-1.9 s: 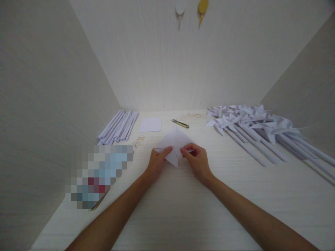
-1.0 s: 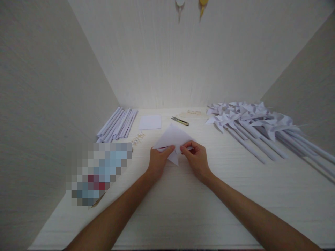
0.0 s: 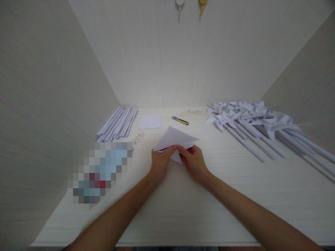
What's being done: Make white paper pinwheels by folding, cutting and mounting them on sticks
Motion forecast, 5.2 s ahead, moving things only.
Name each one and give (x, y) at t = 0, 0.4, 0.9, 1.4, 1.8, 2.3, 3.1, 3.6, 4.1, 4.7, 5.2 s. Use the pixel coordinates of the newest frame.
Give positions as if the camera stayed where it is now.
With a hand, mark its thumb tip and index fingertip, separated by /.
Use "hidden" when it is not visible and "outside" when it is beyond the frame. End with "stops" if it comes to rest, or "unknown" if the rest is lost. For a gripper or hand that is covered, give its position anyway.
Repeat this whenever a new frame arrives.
white paper pinwheel head: (175, 141) (176, 141) (176, 141) (178, 147) (174, 154) (165, 141) (170, 142) stops
left hand: (176, 145)/(173, 139) (177, 146)/(174, 140) (177, 145)/(174, 139) (170, 144)/(175, 143) (176, 154)/(175, 146) (165, 141)/(163, 136) (172, 144)/(171, 141) (173, 144)/(172, 142) stops
right hand: (177, 146)/(177, 143) (178, 145)/(176, 145) (178, 146)/(176, 146) (180, 146)/(179, 146) (177, 154)/(176, 154) (184, 146)/(186, 140) (177, 145)/(176, 149) (178, 145)/(178, 151) (177, 146)/(179, 153) stops

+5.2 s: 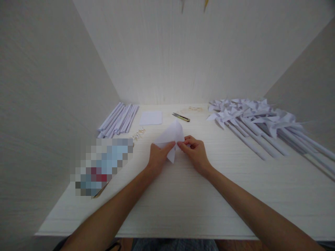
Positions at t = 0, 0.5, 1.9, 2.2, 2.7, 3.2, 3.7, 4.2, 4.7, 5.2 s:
white paper pinwheel head: (173, 138) (173, 138) (175, 149) (164, 137) (169, 138) (174, 139) (174, 139) (175, 139) (174, 139) (177, 140)
left hand: (175, 141)/(173, 140) (174, 140)/(172, 138) (175, 146)/(174, 144) (164, 135)/(161, 132) (171, 139)/(170, 138) (175, 141)/(174, 139) (176, 141)/(175, 141) (176, 141)/(175, 142) (175, 140)/(173, 141) (177, 141)/(174, 138)
right hand: (178, 143)/(181, 149) (179, 142)/(185, 142) (180, 147)/(185, 133) (178, 152)/(181, 140) (175, 144)/(174, 146) (177, 140)/(179, 145) (177, 141)/(179, 146) (178, 140)/(180, 146) (177, 142)/(181, 144) (180, 141)/(190, 135)

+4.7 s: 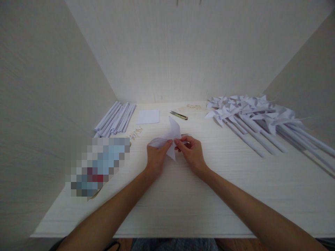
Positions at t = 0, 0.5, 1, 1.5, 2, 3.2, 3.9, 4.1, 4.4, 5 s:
white paper pinwheel head: (171, 137) (174, 138) (173, 140) (173, 151) (172, 151) (170, 138) stops
left hand: (172, 139)/(170, 139) (174, 140)/(171, 136) (169, 139)/(171, 138) (173, 151)/(172, 153) (173, 151)/(172, 153) (170, 140)/(170, 140) (172, 141)/(172, 140) stops
right hand: (174, 140)/(178, 143) (177, 140)/(188, 134) (178, 139)/(187, 131) (175, 151)/(178, 136) (174, 150)/(178, 135) (175, 139)/(175, 145) (174, 141)/(175, 146) (174, 141)/(175, 146) (174, 140)/(176, 146) (176, 140)/(185, 140)

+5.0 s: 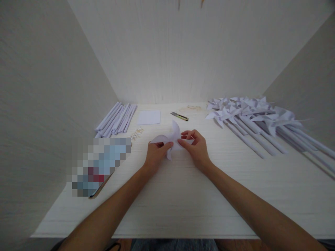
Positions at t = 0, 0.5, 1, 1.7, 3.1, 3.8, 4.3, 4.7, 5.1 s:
white paper pinwheel head: (173, 140) (175, 143) (176, 141) (174, 146) (164, 161) (158, 130) (166, 132) stops
small wooden pin: hidden hidden hidden hidden (141, 126) (182, 121) (172, 137) stops
left hand: (173, 143)/(174, 143) (174, 146)/(174, 151) (175, 144)/(174, 149) (171, 148)/(171, 147) (164, 159)/(167, 155) (159, 132)/(156, 139) (165, 137)/(162, 144) stops
right hand: (178, 141)/(186, 141) (176, 145)/(186, 136) (176, 143)/(188, 136) (181, 130)/(184, 129) (145, 126)/(142, 127) (182, 120)/(183, 119) (174, 137)/(175, 142) stops

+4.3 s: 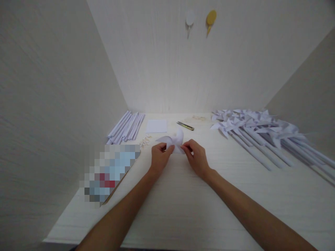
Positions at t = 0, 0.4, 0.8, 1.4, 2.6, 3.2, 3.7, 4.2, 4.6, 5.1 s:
left hand: (173, 146)/(171, 153) (175, 147)/(173, 153) (175, 147)/(173, 153) (175, 148)/(177, 150) (175, 148)/(178, 150) (175, 149)/(176, 153) (175, 149)/(174, 154) (175, 148)/(175, 152) (174, 148)/(175, 152) (175, 148)/(176, 149)

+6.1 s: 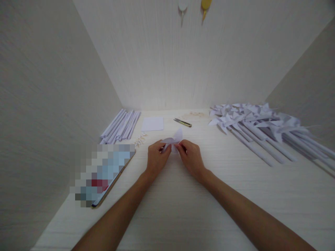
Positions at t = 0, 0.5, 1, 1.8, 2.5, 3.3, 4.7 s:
left hand: (170, 145)/(173, 147) (170, 146)/(173, 146) (170, 146)/(173, 148) (170, 145)/(172, 149) (169, 144)/(169, 151) stops
right hand: (176, 144)/(179, 152) (175, 145)/(178, 152) (175, 146)/(178, 152) (174, 147)/(175, 153) (176, 147)/(170, 147) (177, 146)/(177, 152) (177, 144)/(177, 150)

